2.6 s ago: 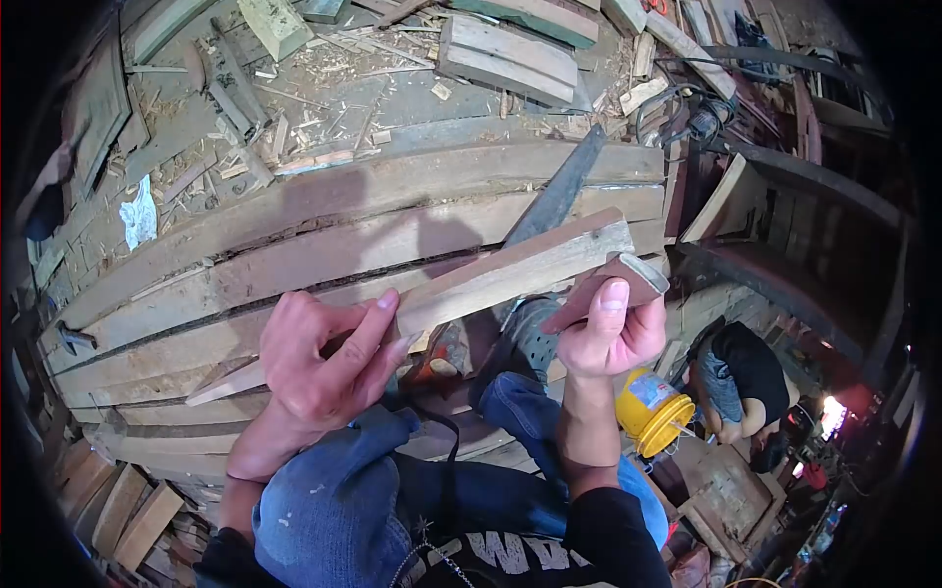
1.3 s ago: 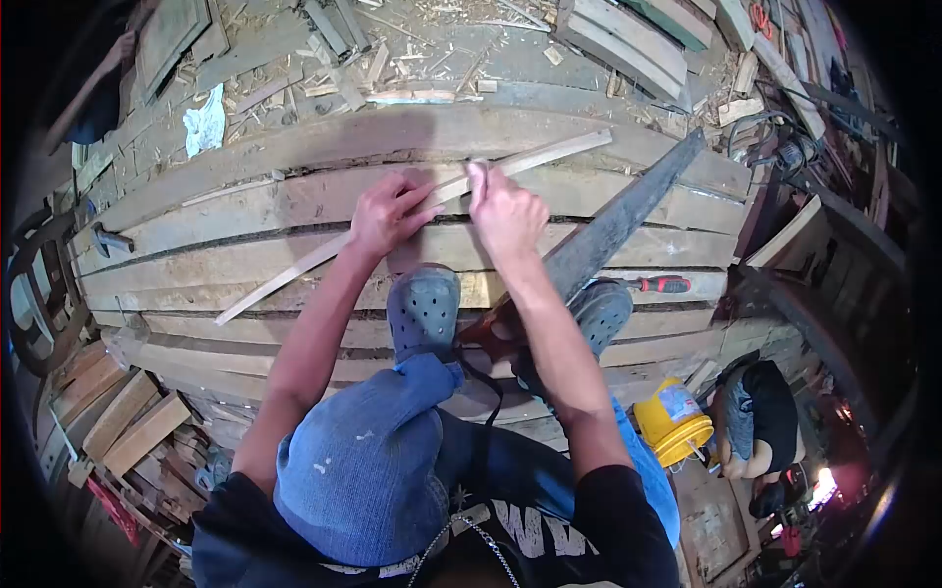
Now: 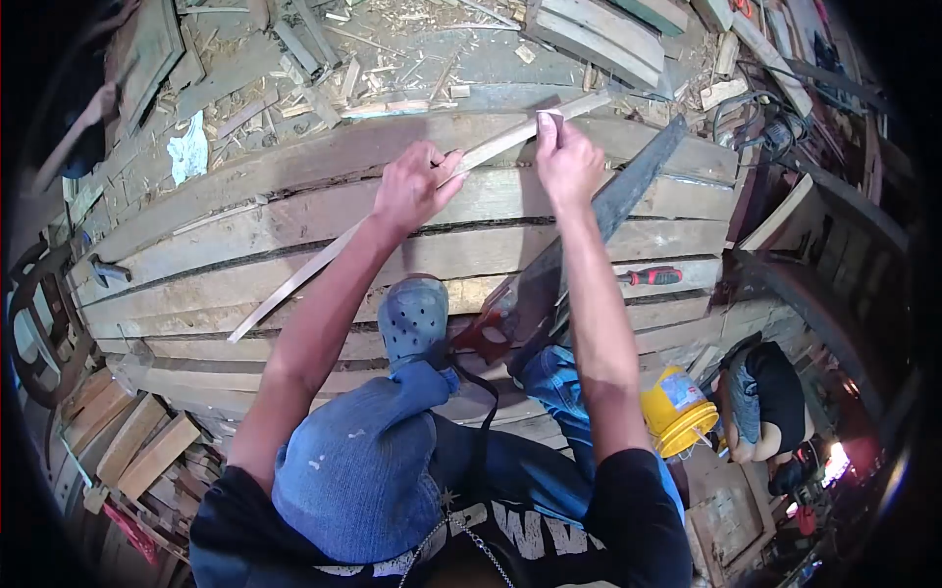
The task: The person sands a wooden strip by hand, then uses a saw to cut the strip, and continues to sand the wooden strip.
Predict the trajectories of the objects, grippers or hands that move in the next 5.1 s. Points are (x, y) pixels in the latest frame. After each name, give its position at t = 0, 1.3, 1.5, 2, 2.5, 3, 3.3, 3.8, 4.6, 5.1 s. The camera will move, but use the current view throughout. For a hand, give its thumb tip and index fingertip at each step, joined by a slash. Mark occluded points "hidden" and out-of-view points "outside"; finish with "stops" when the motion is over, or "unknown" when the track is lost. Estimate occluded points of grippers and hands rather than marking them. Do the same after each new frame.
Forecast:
folded brown sandpaper: (549, 119) (579, 104) (548, 116) (525, 134) (520, 128) (575, 109) (595, 104) (543, 118) (518, 131) (466, 153)
left hand: (459, 178)/(461, 156) (458, 180)/(460, 153) (461, 180)/(462, 153) (463, 180)/(461, 154) (461, 179)/(461, 157) (458, 186)/(459, 164) (457, 186)/(460, 162) (458, 180)/(455, 157) (454, 194)/(458, 137) (418, 159)/(422, 120)
right hand: (544, 118)/(544, 126) (563, 100)/(571, 114) (548, 111)/(558, 129) (519, 129)/(536, 140) (495, 130)/(507, 144) (538, 124)/(549, 144) (560, 113)/(567, 138) (535, 118)/(539, 134) (507, 130)/(513, 148) (471, 145)/(480, 161)

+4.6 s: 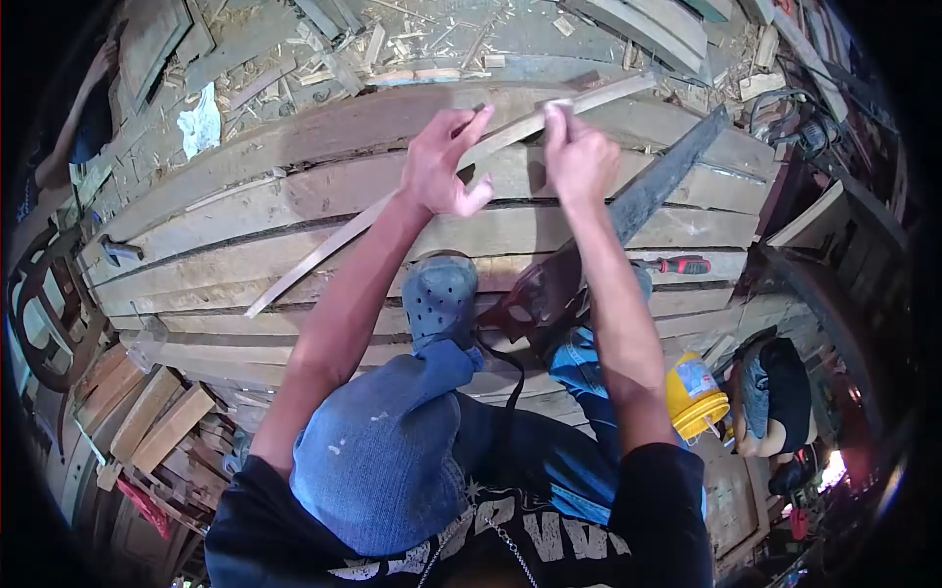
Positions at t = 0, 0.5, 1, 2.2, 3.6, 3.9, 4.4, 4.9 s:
long thin wooden strip: (445, 168) (443, 163) (455, 160) (462, 157) (458, 158) (464, 155) stops
folded brown sandpaper: (559, 109) (504, 129) (519, 124) (637, 82) (644, 83) (646, 83) (648, 83) (660, 92)
left hand: (491, 172)/(498, 112) (452, 133)/(458, 92) (460, 128)/(471, 105) (466, 126)/(469, 123) (462, 133)/(463, 130) (466, 128)/(467, 128) stops
right hand: (549, 107)/(553, 126) (510, 120)/(518, 137) (536, 110)/(548, 129) (627, 79)/(631, 99) (608, 79)/(614, 99) (640, 74)/(639, 96) (644, 74)/(635, 98) (657, 83)/(649, 99)

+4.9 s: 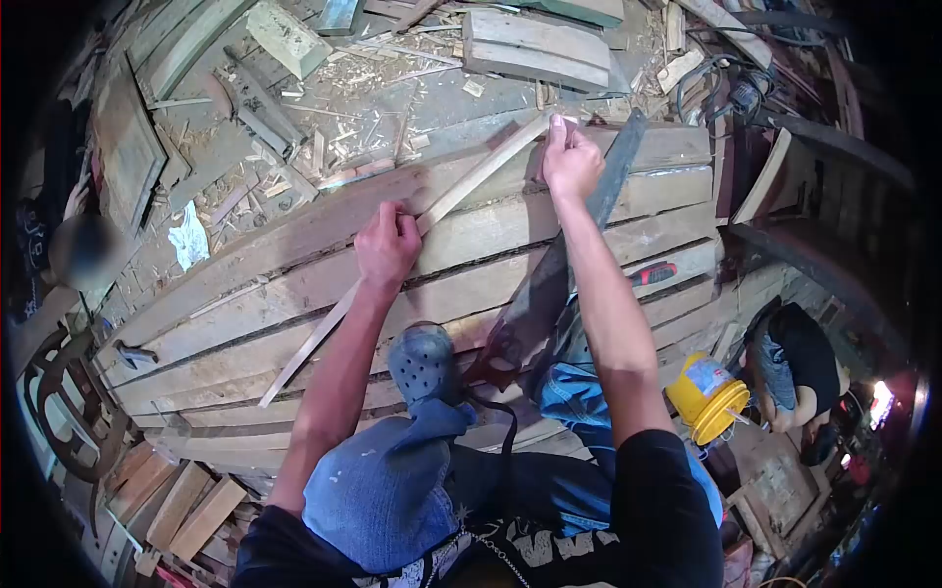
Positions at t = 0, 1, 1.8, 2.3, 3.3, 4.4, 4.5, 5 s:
long thin wooden strip: (408, 237) (403, 240) (391, 246) (394, 247) stops
folded brown sandpaper: (564, 123) (518, 137) (426, 217) (508, 148) (491, 164) (504, 153) (529, 130) (473, 168)
right hand: (557, 116)/(558, 133) (507, 137)/(512, 154) (422, 216)/(437, 218) (482, 159)/(495, 173) (486, 165)/(506, 176) (507, 141)/(520, 152) (507, 139)/(520, 155) (467, 170)/(477, 182)

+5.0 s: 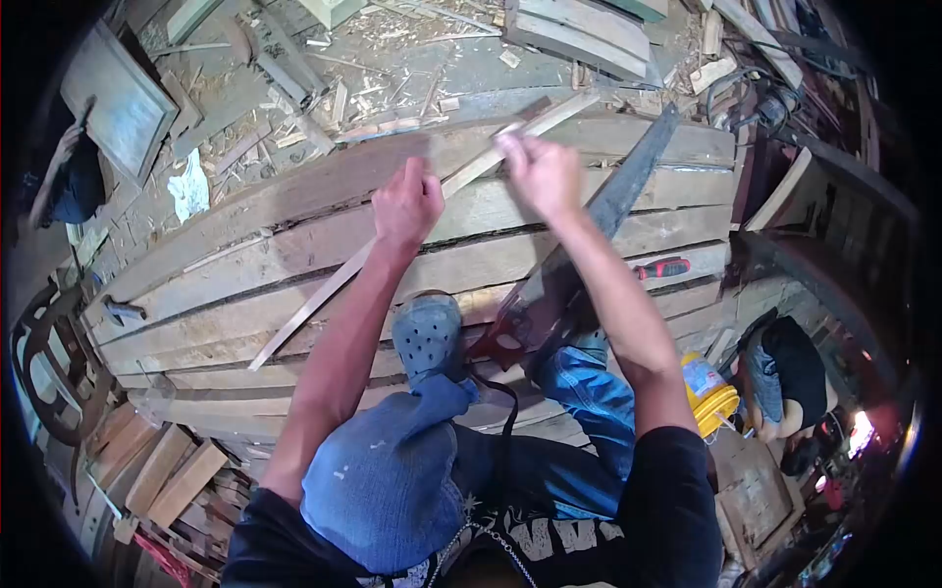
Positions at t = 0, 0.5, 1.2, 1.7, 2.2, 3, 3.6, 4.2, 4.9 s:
long thin wooden strip: (422, 204) (423, 204) (422, 203) (423, 203) (436, 212) (416, 209) (479, 246) (482, 259) (480, 262)
folded brown sandpaper: (509, 135) (542, 118) (592, 95) (609, 102) (683, 323) (608, 284) (604, 244) (603, 246) (562, 279)
left hand: (426, 171)/(425, 169) (423, 176)/(424, 169) (424, 175)/(422, 172) (423, 176)/(421, 171) (469, 208)/(466, 180) (446, 198)/(436, 173) (486, 257)/(480, 226) (504, 265)/(495, 236) (511, 259)/(498, 235)
right hand: (504, 136)/(511, 151) (535, 116)/(545, 123) (578, 90)/(584, 105) (602, 98)/(610, 110) (678, 330)/(689, 328) (602, 295)/(617, 299) (582, 256)/(627, 178) (586, 250)/(615, 181) (550, 290)/(568, 215)

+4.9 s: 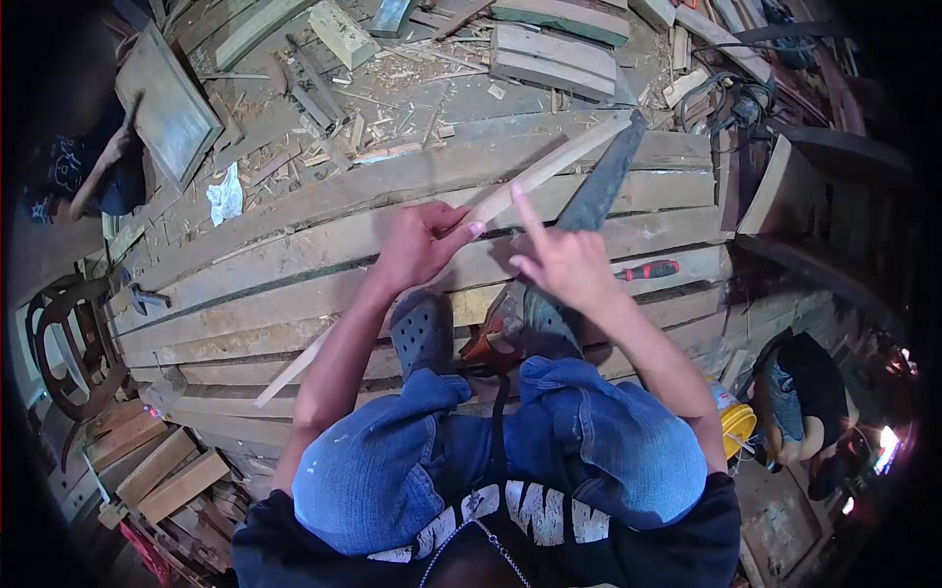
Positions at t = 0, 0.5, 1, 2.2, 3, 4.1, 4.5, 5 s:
long thin wooden strip: (453, 234) (416, 224) (403, 228) (412, 218) (422, 211) stops
folded brown sandpaper: (525, 247) (547, 236) (482, 205) (447, 192) (526, 131) (475, 188) (462, 193) (484, 169)
left hand: (478, 228)/(470, 214) (460, 208)/(450, 188) (458, 211)/(455, 186) (427, 185)/(414, 150) (424, 183)/(413, 150) unknown
right hand: (519, 264)/(520, 185) (542, 254)/(561, 235) (475, 214)/(491, 209) (441, 190)/(452, 192) (515, 128)/(534, 139) (478, 160)/(490, 188) (464, 175)/(471, 201) (486, 151)/(498, 174)

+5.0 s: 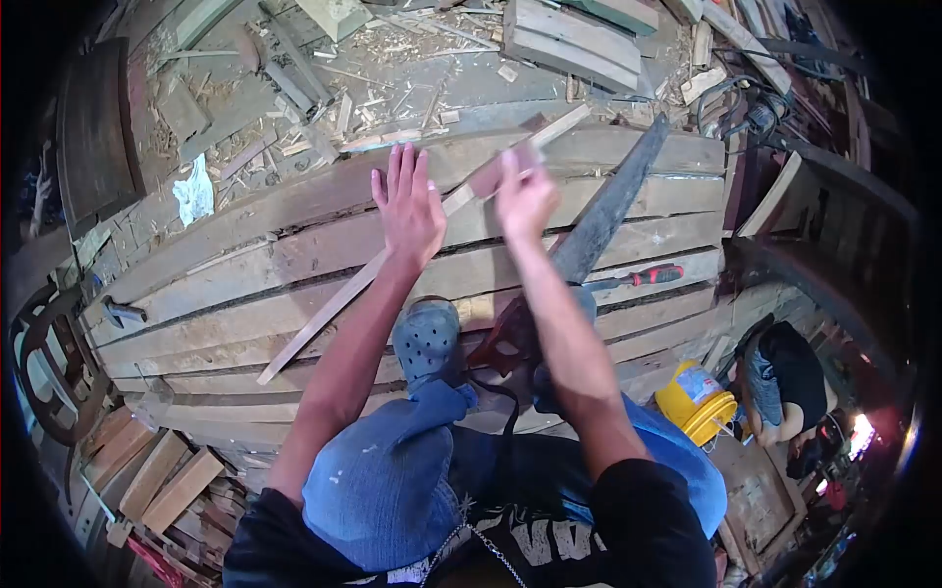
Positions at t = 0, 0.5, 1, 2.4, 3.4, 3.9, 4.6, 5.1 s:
folded brown sandpaper: (500, 171) (537, 141) (543, 136) (519, 151) (480, 185) (556, 126) (529, 152) (548, 134)
right hand: (505, 152)/(515, 176) (545, 124)/(557, 145) (548, 119)/(562, 144) (524, 134)/(536, 168) (486, 166)/(507, 185) (545, 120)/(557, 151) (533, 133)/(554, 160) (556, 118)/(572, 142)

